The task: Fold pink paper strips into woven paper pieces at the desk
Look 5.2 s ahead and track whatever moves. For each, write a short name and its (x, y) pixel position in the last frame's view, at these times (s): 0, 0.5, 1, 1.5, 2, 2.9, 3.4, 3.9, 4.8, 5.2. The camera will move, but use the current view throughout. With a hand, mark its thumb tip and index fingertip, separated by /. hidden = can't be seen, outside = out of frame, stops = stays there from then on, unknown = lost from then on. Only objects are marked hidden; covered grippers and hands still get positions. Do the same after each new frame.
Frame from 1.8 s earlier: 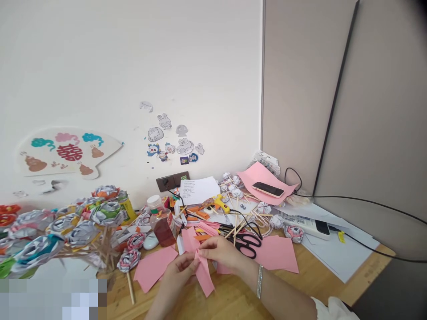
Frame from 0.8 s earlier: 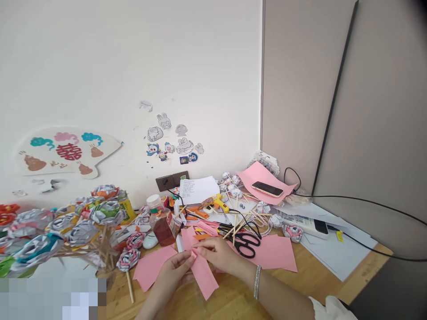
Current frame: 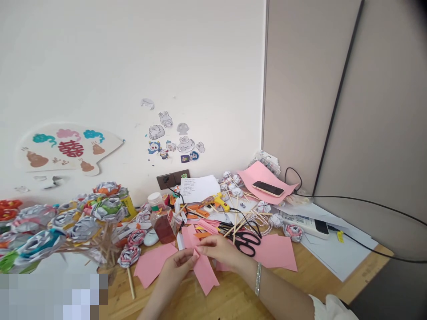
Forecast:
folded pink paper strip: (205, 272) (207, 272) (208, 276) (207, 280) (206, 283) (203, 286) (203, 287) (204, 282) (203, 280) (198, 262)
left hand: (199, 256)/(200, 256) (199, 256)/(203, 253) (200, 254)/(203, 261) (201, 259)/(201, 265) (201, 259)/(201, 268) (198, 256)/(197, 269) (198, 257)/(198, 266) (199, 256)/(199, 265) (196, 253)/(192, 266) (191, 247)/(187, 255)
right hand: (198, 249)/(196, 251) (199, 251)/(197, 250) (198, 255)/(195, 254) (199, 259)/(196, 256) (199, 262)/(197, 258) (198, 262)/(200, 266) (198, 266)/(203, 270) (199, 261)/(202, 266) (201, 255)/(210, 262) (200, 252)/(203, 258)

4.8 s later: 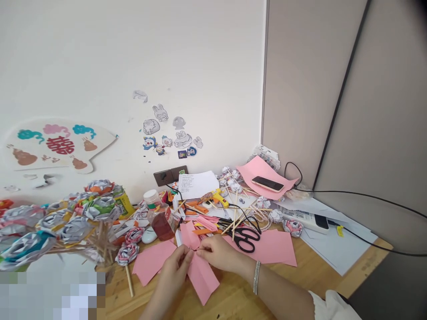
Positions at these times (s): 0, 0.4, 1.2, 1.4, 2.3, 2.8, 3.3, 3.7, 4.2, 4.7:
folded pink paper strip: (202, 277) (197, 259) (193, 240) (200, 249) (198, 253) (198, 253) (199, 259) (196, 263) (201, 266) (202, 266)
left hand: (195, 250)/(190, 263) (189, 245)/(185, 252) (188, 244)/(189, 263) (198, 249)/(198, 269) (196, 250)/(190, 267) (196, 251)/(190, 266) (200, 251)/(198, 260) (198, 251)/(194, 263) (194, 246)/(200, 252) (195, 247)/(202, 253)
right hand: (200, 252)/(209, 259) (199, 249)/(202, 255) (202, 236)/(201, 238) (203, 235)/(206, 244) (203, 232)/(197, 243) (200, 238)/(197, 243) (197, 242)/(198, 245) (196, 245)/(196, 246) (194, 249)/(196, 252) (194, 251)/(195, 252)

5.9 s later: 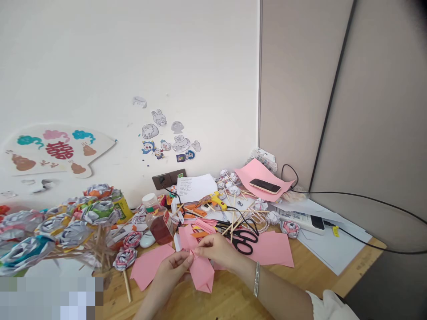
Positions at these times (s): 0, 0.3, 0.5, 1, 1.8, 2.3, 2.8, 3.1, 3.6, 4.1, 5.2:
folded pink paper strip: (202, 271) (203, 272) (203, 273) (200, 282) (198, 281) (197, 280) (197, 280) (197, 281) (195, 274) (189, 251) (195, 252)
left hand: (195, 255)/(195, 262) (197, 258)/(198, 262) (197, 258)/(197, 263) (201, 259)/(197, 268) (195, 257)/(193, 270) (197, 257)/(195, 266) (196, 256)/(193, 265) (196, 256)/(192, 266) (191, 251)/(187, 261) (182, 247)/(180, 250) (186, 249)/(188, 247)
right hand: (194, 252)/(194, 255) (193, 255)/(194, 256) (192, 255)/(195, 256) (195, 256)/(194, 259) (195, 257)/(192, 260) (193, 256)/(192, 256) (193, 258)/(197, 262) (195, 260)/(197, 263) (195, 252)/(199, 260) (196, 248)/(196, 250) (199, 241)/(194, 243)

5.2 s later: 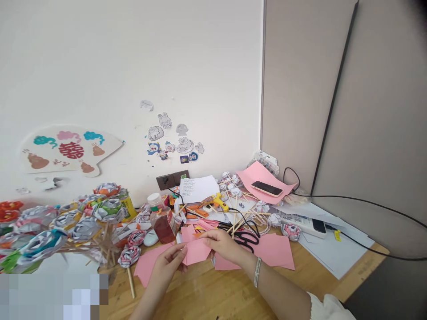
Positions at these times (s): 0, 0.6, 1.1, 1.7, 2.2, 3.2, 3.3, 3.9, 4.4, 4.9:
folded pink paper strip: (197, 251) (195, 249) (195, 252) (197, 251) (197, 253) (199, 255) (198, 253) (196, 263) stops
left hand: (189, 248)/(190, 246) (184, 249)/(187, 242) (186, 247)/(188, 250) (193, 250)/(193, 250) (192, 249)/(191, 254) (193, 252)/(192, 257) (192, 251)/(190, 257) (199, 256)/(199, 263) (198, 256)/(198, 263) (199, 254)/(195, 268)
right hand: (202, 240)/(196, 243) (202, 240)/(196, 238) (202, 241)/(198, 244) (201, 246)/(200, 246) (202, 245)/(201, 248) (208, 241)/(202, 243) (207, 241)/(200, 241) (202, 253)/(197, 252) (203, 248)/(199, 252) (202, 250)/(201, 255)

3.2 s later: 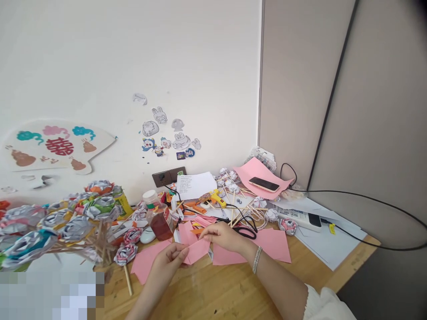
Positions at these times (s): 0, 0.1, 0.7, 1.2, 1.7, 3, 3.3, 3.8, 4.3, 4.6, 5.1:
folded pink paper strip: (196, 251) (195, 250) (194, 259) (193, 258) (196, 260) (198, 256) (194, 246) (189, 244) stops
left hand: (191, 248)/(189, 253) (189, 247)/(187, 253) (197, 252)/(196, 259) (196, 252)/(195, 259) (196, 250)/(192, 264) (192, 256)/(197, 257) (190, 250)/(192, 252) (191, 247)/(190, 251) (184, 241)/(184, 243) (186, 246)/(185, 243) (181, 244)/(182, 243)
right hand: (205, 237)/(199, 239) (204, 237)/(197, 237) (199, 249)/(194, 248) (200, 244)/(197, 248) (200, 246)/(198, 251) (205, 241)/(197, 236) (205, 229)/(202, 224) (193, 250)/(194, 250) (200, 243)/(200, 249) (199, 238)/(197, 238) (199, 237)/(195, 238)

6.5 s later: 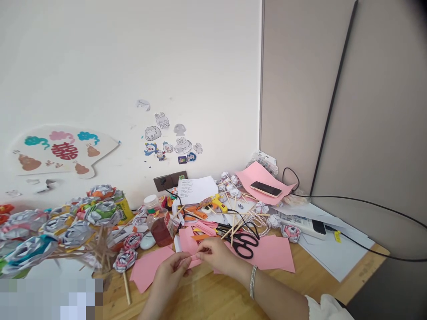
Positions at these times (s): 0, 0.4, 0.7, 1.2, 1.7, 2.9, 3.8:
folded pink paper strip: (193, 260) (195, 258) (196, 258) (194, 254) (195, 254) (188, 258) (181, 265)
left hand: (193, 258)/(195, 258) (190, 256)/(191, 259) (191, 257)/(190, 261) (188, 255)/(190, 254) (192, 257)/(190, 252) (184, 250)/(183, 249) (180, 249)/(185, 252)
right hand: (195, 256)/(195, 258) (197, 254)/(194, 259) (202, 250)/(194, 254) (199, 253)/(194, 254) (195, 258)/(194, 251) (188, 262)/(190, 271) (185, 274)/(192, 292)

